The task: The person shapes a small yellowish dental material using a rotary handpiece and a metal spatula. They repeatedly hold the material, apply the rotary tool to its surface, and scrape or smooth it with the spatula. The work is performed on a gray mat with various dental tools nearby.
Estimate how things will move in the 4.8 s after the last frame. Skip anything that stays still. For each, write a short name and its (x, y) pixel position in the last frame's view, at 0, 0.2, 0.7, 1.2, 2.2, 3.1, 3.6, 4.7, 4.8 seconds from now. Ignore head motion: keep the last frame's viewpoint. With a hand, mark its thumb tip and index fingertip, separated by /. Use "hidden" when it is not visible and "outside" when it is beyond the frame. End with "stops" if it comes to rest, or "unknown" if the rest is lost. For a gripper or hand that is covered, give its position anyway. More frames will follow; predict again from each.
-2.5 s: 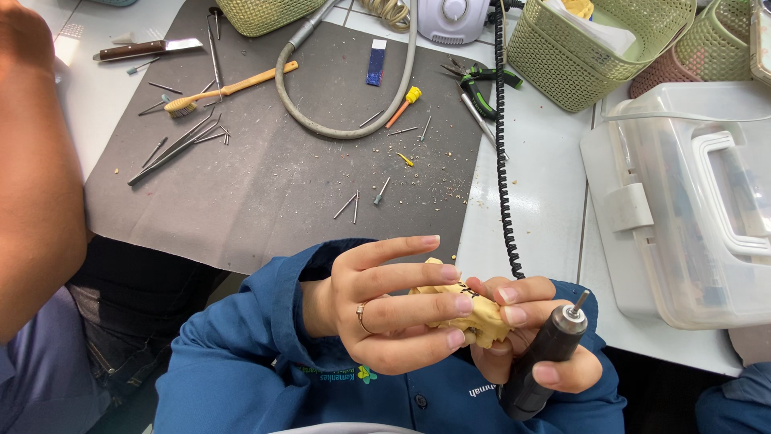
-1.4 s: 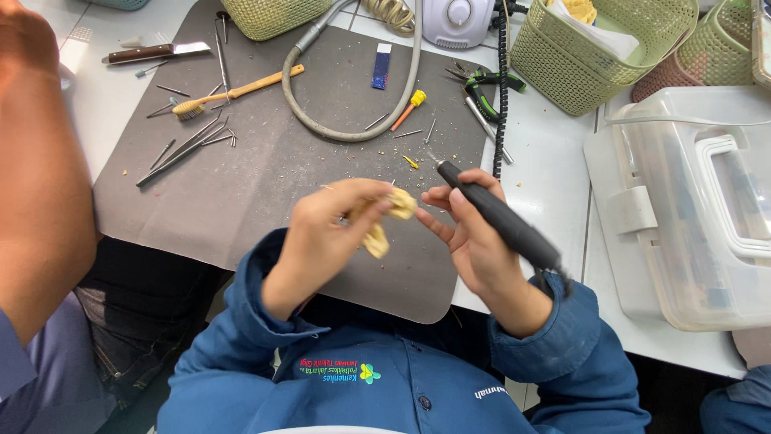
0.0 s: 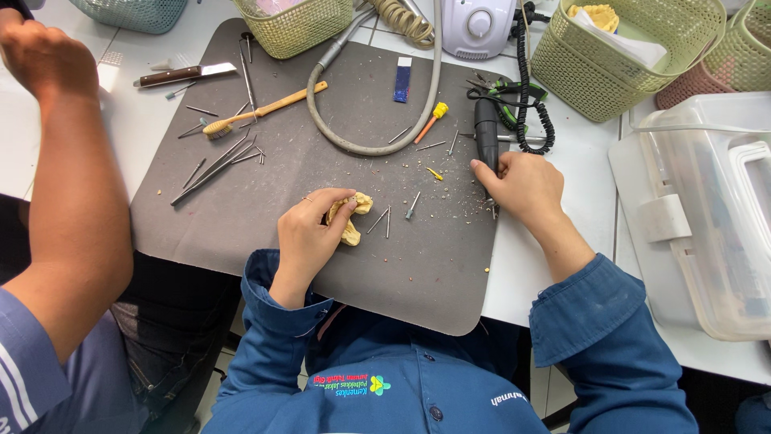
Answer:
yellow dental cast: (351, 217) (353, 218) (351, 203) (354, 210) (348, 227) (344, 221) (376, 244) stops
blue strip with white tip: (402, 80) (402, 80) (402, 80) (402, 80) (402, 80) (389, 131) (380, 165) (362, 201) (364, 200)
long silvery rod tool: (513, 139) (513, 139) (523, 129) (533, 119) (447, 107) (435, 16) (451, 93) stops
left hand: (353, 202)/(350, 193) (355, 202)/(352, 194) (352, 186)/(350, 178) (356, 193)/(352, 182) (346, 211)/(344, 200) (344, 207)/(344, 199) (370, 230)/(365, 224) (352, 225)/(344, 217) (352, 225)/(344, 216)
right hand: (474, 166)/(500, 185) (476, 158)/(493, 175) (491, 125)/(489, 120) (515, 133)/(498, 119) (480, 129)/(460, 121) (393, 78)/(395, 79) (415, 181)/(409, 165) (379, 218)/(387, 214) (379, 217)/(389, 214)

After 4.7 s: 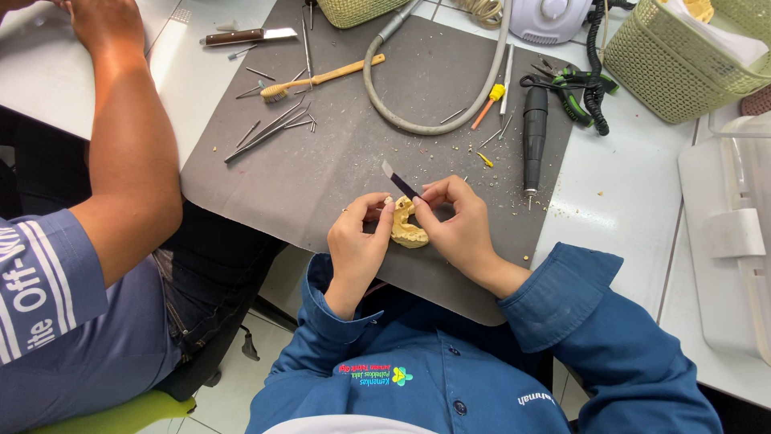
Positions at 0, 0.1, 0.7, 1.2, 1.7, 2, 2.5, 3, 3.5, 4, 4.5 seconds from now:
yellow dental cast: (407, 224) (407, 224) (407, 228) (409, 228) (407, 227) (395, 218) (372, 218) (375, 222) (417, 227) (415, 229) (411, 231)
blue strip with white tip: (401, 182) (403, 181) (394, 186) (398, 178) (396, 181) (395, 172) (390, 189) (457, 134) (434, 167) (413, 179) (413, 185)
left hand: (390, 204)/(384, 195) (391, 204)/(383, 194) (393, 204)/(387, 193) (403, 206)/(398, 202) (399, 208)/(394, 198) (387, 200)/(383, 191) (363, 200)/(359, 189) (367, 205)/(363, 194) (414, 207)/(410, 200) (409, 207)/(403, 196) (405, 207)/(402, 195)
right hand: (418, 201)/(427, 197) (418, 200)/(428, 197) (417, 207)/(418, 195) (416, 204)/(421, 188) (413, 205)/(417, 194) (417, 194)/(424, 181) (418, 209)/(415, 192) (472, 155)/(473, 141) (454, 187)/(455, 177) (429, 213)/(431, 194) (422, 218)/(424, 204)

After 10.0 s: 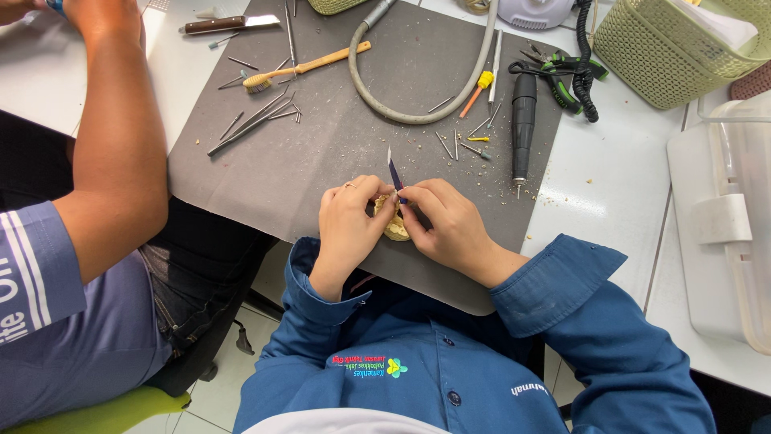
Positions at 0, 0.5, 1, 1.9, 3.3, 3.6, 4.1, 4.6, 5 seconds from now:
right hand: (404, 208)/(404, 194) (407, 205)/(403, 193) (409, 210)/(402, 196) (414, 203)/(418, 188) (406, 206)/(411, 193) (411, 207)/(422, 204) (405, 208)/(417, 210) stops

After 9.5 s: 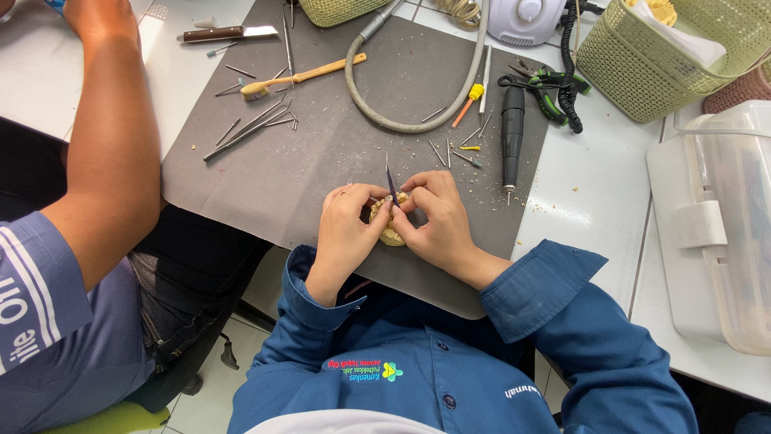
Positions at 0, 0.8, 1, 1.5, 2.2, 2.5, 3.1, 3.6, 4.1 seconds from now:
blue strip with white tip: (390, 182) (393, 182) (392, 184) (391, 191) (409, 162) stops
right hand: (395, 210)/(407, 212) (396, 211)/(407, 211) (398, 212)/(407, 212) (402, 217)/(408, 215) (419, 194)/(427, 194) stops

